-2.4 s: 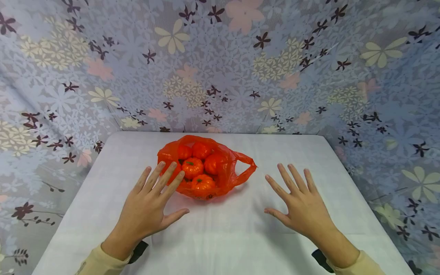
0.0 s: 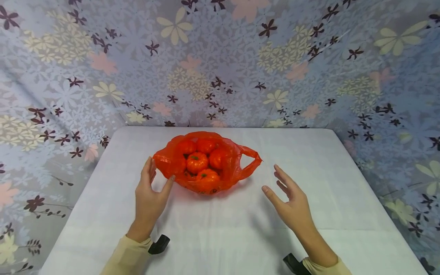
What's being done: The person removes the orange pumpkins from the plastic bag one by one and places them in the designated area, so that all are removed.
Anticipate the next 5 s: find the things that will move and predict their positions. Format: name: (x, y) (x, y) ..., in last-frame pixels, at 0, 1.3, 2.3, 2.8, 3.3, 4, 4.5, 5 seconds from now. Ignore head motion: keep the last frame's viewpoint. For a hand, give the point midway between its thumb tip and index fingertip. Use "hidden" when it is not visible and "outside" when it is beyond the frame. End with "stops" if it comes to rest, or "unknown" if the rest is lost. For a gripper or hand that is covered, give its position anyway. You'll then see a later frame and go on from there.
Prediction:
left hand: (171, 168) (173, 180) (173, 179) (173, 180) (174, 180) (175, 182) stops
right hand: (272, 176) (261, 175) (219, 159) (209, 157) (213, 166) (209, 177) stops

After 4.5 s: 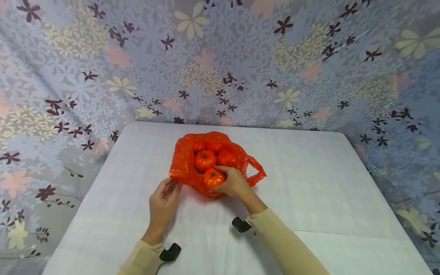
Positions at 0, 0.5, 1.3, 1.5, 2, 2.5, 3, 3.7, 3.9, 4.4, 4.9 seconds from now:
small orange pumpkin: (214, 179) (213, 178) (217, 172) (219, 167) (243, 146) (281, 140) (291, 155) (291, 164) stops
right hand: (217, 177) (217, 176) (220, 169) (222, 164) (246, 144) (285, 137) (296, 152) (295, 161) (295, 160) (299, 152) (288, 141)

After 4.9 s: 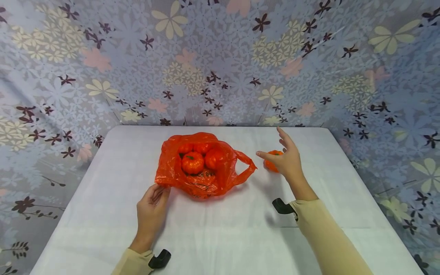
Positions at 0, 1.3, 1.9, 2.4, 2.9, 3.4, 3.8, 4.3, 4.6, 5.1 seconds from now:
right hand: (272, 138) (212, 156) (201, 159) (199, 160) (194, 160) (195, 160) (199, 160) (197, 161) (196, 160) (206, 159)

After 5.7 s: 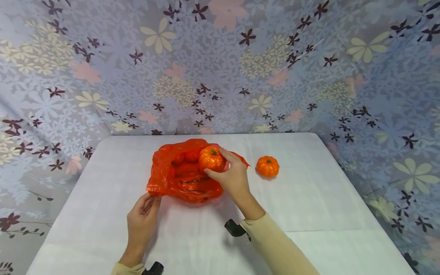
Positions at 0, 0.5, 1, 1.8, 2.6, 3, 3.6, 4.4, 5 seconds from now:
small orange pumpkin: (212, 159) (236, 154) (260, 156) (291, 170) stops
right hand: (218, 158) (242, 153) (265, 156) (295, 170) (299, 172) (299, 171) (298, 170) (275, 151) (251, 149)

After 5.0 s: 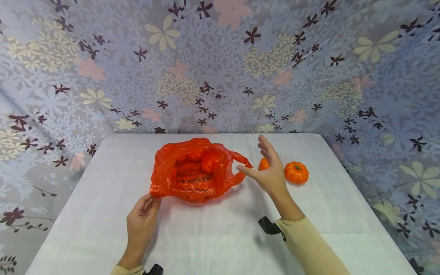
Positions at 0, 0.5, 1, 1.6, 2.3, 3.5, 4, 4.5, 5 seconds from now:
small orange pumpkin: (212, 161) (212, 161) (212, 161) (212, 161) (213, 161) (213, 159) (221, 156) (254, 153) (277, 163)
left hand: (166, 194) (167, 194) (167, 195) (167, 194) (173, 192) (182, 190) (174, 187) stops
right hand: (255, 150) (228, 154) (209, 161) (208, 163) (220, 159) (219, 160) (229, 156) (262, 155) (286, 164)

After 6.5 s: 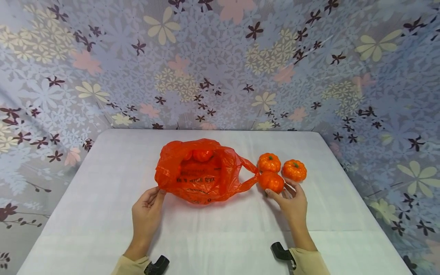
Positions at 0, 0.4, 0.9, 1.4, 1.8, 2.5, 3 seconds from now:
right hand: (281, 184) (285, 177) (269, 165) (233, 162) (211, 164) (194, 166) (184, 164)

